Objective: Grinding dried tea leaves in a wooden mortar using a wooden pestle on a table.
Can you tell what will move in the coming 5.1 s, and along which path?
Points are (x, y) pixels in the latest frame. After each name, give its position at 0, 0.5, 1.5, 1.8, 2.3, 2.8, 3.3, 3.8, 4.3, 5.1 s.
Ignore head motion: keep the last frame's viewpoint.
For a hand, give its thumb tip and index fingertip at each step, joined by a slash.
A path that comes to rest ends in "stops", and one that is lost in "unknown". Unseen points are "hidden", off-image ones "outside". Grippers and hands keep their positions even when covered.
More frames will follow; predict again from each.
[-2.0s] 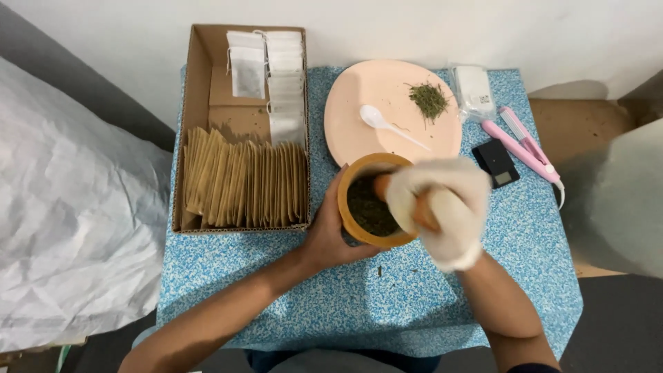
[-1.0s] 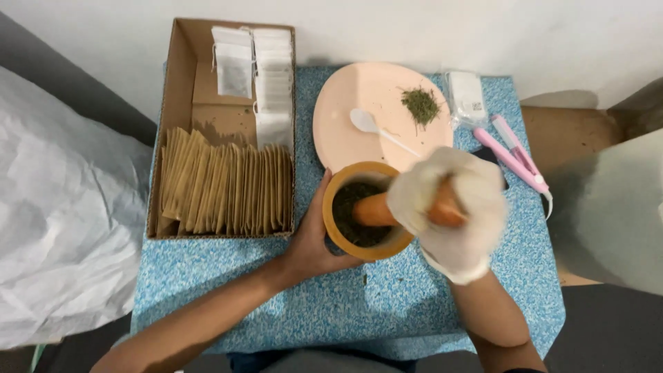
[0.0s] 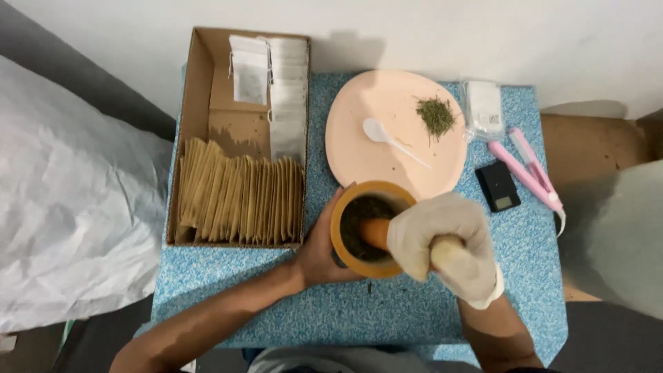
wooden pestle: (408, 242) (395, 261) (385, 276) (386, 272) (392, 272) (398, 270) (397, 259) (404, 244) (410, 276) (396, 262)
left hand: (373, 276)/(347, 186) (375, 279)/(347, 194) (379, 284)/(348, 189) (390, 290)/(368, 196) (381, 282)/(363, 204) (384, 282)/(365, 203) (382, 282)/(367, 205) (379, 279)/(367, 202) (376, 276)/(354, 195) (380, 284)/(361, 202)
right hand: (413, 246)/(413, 283) (417, 247)/(428, 275) (390, 254)/(391, 295) (394, 248)/(394, 297) (411, 263)/(415, 300) (417, 271)/(417, 303) (410, 244)/(427, 281) (427, 231)/(423, 257) (419, 253)/(431, 286) (408, 258)/(442, 279)

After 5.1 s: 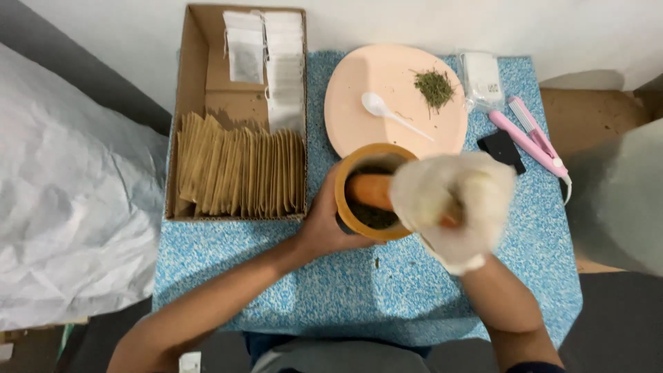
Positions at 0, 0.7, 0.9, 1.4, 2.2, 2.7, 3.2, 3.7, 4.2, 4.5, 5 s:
wooden pestle: (404, 199) (416, 203) (415, 204) (404, 200) (415, 201) (406, 192) (405, 176) (408, 192) (409, 197) (403, 188) (397, 203)
left hand: (387, 242)/(363, 157) (381, 243)/(354, 156) (383, 243)/(357, 155) (382, 244)/(356, 155) (382, 236)/(356, 155) (384, 245)/(358, 155) (383, 243)/(358, 158) (383, 244)/(357, 157) (386, 243)/(359, 153) (384, 243)/(358, 152) (391, 232)/(378, 155)
right hand: (418, 193)/(455, 211) (418, 173)/(409, 228) (424, 160)/(411, 222) (409, 162)/(398, 208) (425, 190)/(452, 210) (456, 163)/(414, 192) (464, 133)/(420, 163) (424, 157)/(412, 196) (431, 158)/(400, 198) (450, 162)/(400, 201) (467, 201)/(416, 230)

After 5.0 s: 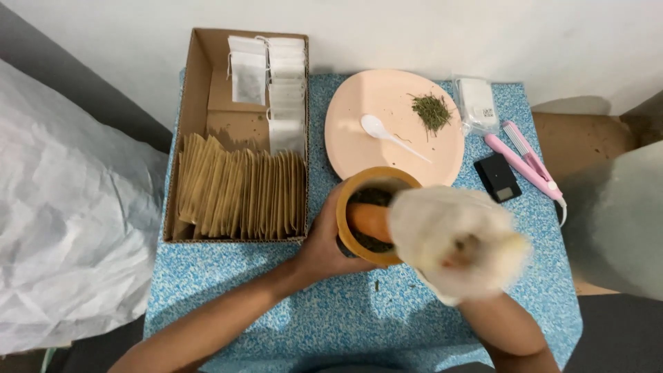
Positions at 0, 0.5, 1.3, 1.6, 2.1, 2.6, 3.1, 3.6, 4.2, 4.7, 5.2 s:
wooden pestle: (408, 233) (418, 230) (415, 205) (406, 219) (418, 212) (405, 234) (419, 220) (418, 220) (398, 222) (397, 214) (408, 219)
left hand: (396, 256)/(383, 178) (386, 257)/(361, 174) (386, 254)/(365, 173) (388, 255)/(367, 173) (388, 256)/(364, 173) (387, 258)/(366, 174) (386, 253)/(364, 173) (384, 256)/(362, 173) (388, 255)/(369, 173) (383, 254)/(359, 172) (387, 255)/(366, 172)
right hand: (480, 235)/(427, 260) (420, 218)/(422, 240) (456, 200)/(422, 223) (441, 230)/(425, 250) (430, 231)/(434, 253) (470, 248)/(439, 259) (424, 229)/(454, 253) (452, 190)/(424, 234) (437, 212)/(433, 226) (410, 212)/(426, 224) (439, 210)/(415, 206)

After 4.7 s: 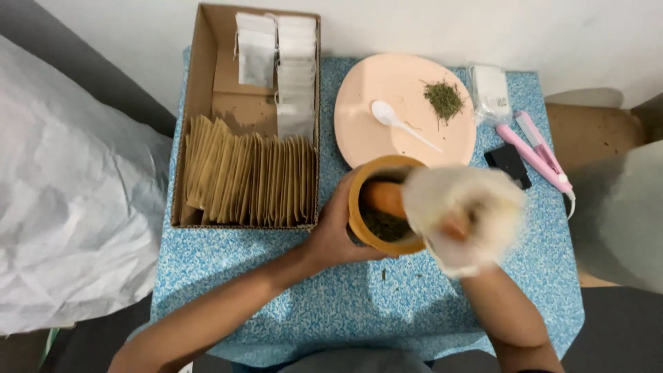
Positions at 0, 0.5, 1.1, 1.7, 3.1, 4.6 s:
wooden pestle: (420, 209) (421, 213) (420, 203) (438, 216) (416, 210) (442, 199)
left hand: (399, 248)/(375, 165) (403, 250)/(383, 165) (397, 258)/(387, 171) (402, 258)/(382, 168) (407, 265)/(373, 166) unknown
right hand: (431, 206)/(453, 220) (453, 205)/(428, 201) (460, 223)/(412, 234) (518, 252)/(416, 247) (466, 246)/(449, 249) (472, 163)/(472, 216)

